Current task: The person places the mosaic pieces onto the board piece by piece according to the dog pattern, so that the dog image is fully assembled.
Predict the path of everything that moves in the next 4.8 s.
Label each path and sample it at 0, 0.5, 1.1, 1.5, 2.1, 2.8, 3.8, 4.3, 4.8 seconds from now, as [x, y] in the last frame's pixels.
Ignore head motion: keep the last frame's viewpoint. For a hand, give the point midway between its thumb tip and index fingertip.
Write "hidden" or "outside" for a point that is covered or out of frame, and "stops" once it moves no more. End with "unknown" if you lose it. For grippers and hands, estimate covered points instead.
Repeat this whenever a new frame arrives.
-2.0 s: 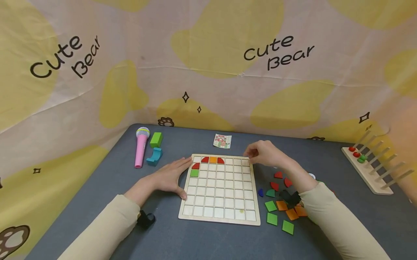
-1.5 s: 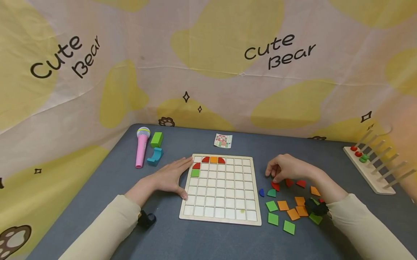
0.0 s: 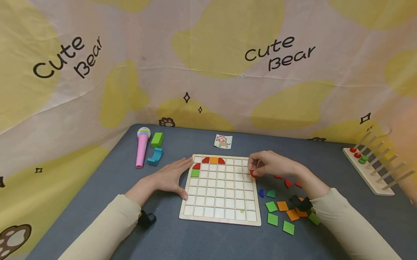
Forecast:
red quarter-circle tile: [253, 173] [223, 169] [202, 173] [193, 177] [193, 181] stops
right hand: [249, 173] [218, 169] [198, 173] [190, 176] [191, 179] [190, 180] [242, 154] [269, 159] [273, 166]

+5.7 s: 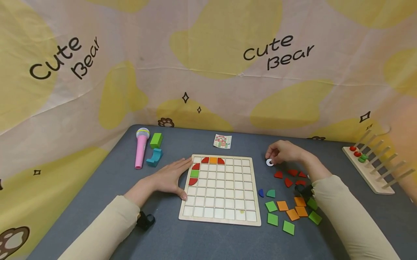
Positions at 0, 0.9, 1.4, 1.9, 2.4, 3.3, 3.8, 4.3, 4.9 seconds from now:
round white eye tile: [270, 162] [232, 161] [211, 162] [205, 166] stops
right hand: [267, 161] [229, 161] [209, 161] [203, 165] [201, 165] [212, 158] [252, 152] [290, 160] [309, 174]

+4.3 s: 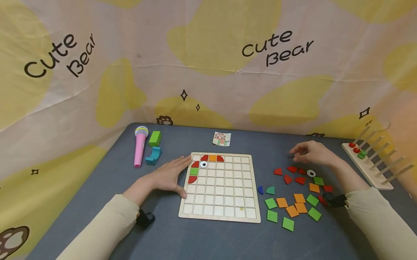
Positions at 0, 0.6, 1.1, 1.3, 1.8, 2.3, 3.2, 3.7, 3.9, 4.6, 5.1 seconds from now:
round white eye tile: [311, 173] [311, 173] [311, 173] [311, 172] [294, 163] [276, 164] [228, 159] [219, 164] stops
right hand: [289, 157] [308, 171] [308, 173] [308, 173] [290, 164] [273, 164] [226, 158] [217, 164] [218, 164] [217, 165] [226, 159]

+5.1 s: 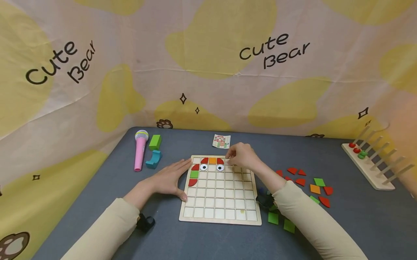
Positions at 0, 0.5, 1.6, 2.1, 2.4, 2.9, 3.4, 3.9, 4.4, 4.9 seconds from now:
red triangle tile: [302, 172] [302, 172] [302, 172] [302, 171] [302, 171] [284, 159] [249, 158] [225, 160] [213, 165] [212, 168]
right hand: [225, 162] [257, 152] [300, 171] [299, 172] [299, 171] [279, 160] [245, 158] [221, 160] [210, 164] [207, 167]

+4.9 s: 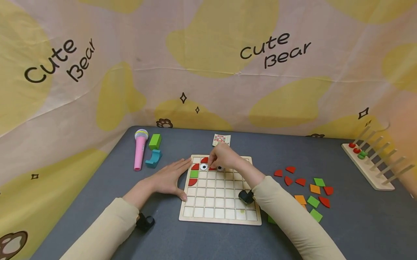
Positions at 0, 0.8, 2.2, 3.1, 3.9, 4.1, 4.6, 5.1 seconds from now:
red quarter-circle tile: [290, 169] [290, 169] [290, 169] [290, 169] [289, 168] [289, 167] [278, 158] [254, 161]
right hand: [207, 167] [207, 168] [254, 153] [286, 167] [287, 170] [286, 170] [276, 161] [251, 160]

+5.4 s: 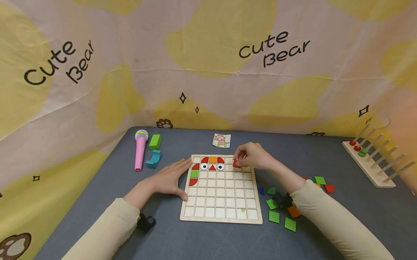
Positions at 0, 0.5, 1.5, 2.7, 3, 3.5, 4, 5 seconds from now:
red quarter-circle tile: [237, 164] [222, 169] [221, 175] stops
red quarter-circle tile: [279, 172] [279, 172] [279, 172] [279, 172] [279, 172] [279, 172] [278, 171] [267, 168]
right hand: [234, 163] [219, 169] [217, 174] [260, 161] [270, 166] [275, 172] [276, 173] [263, 169]

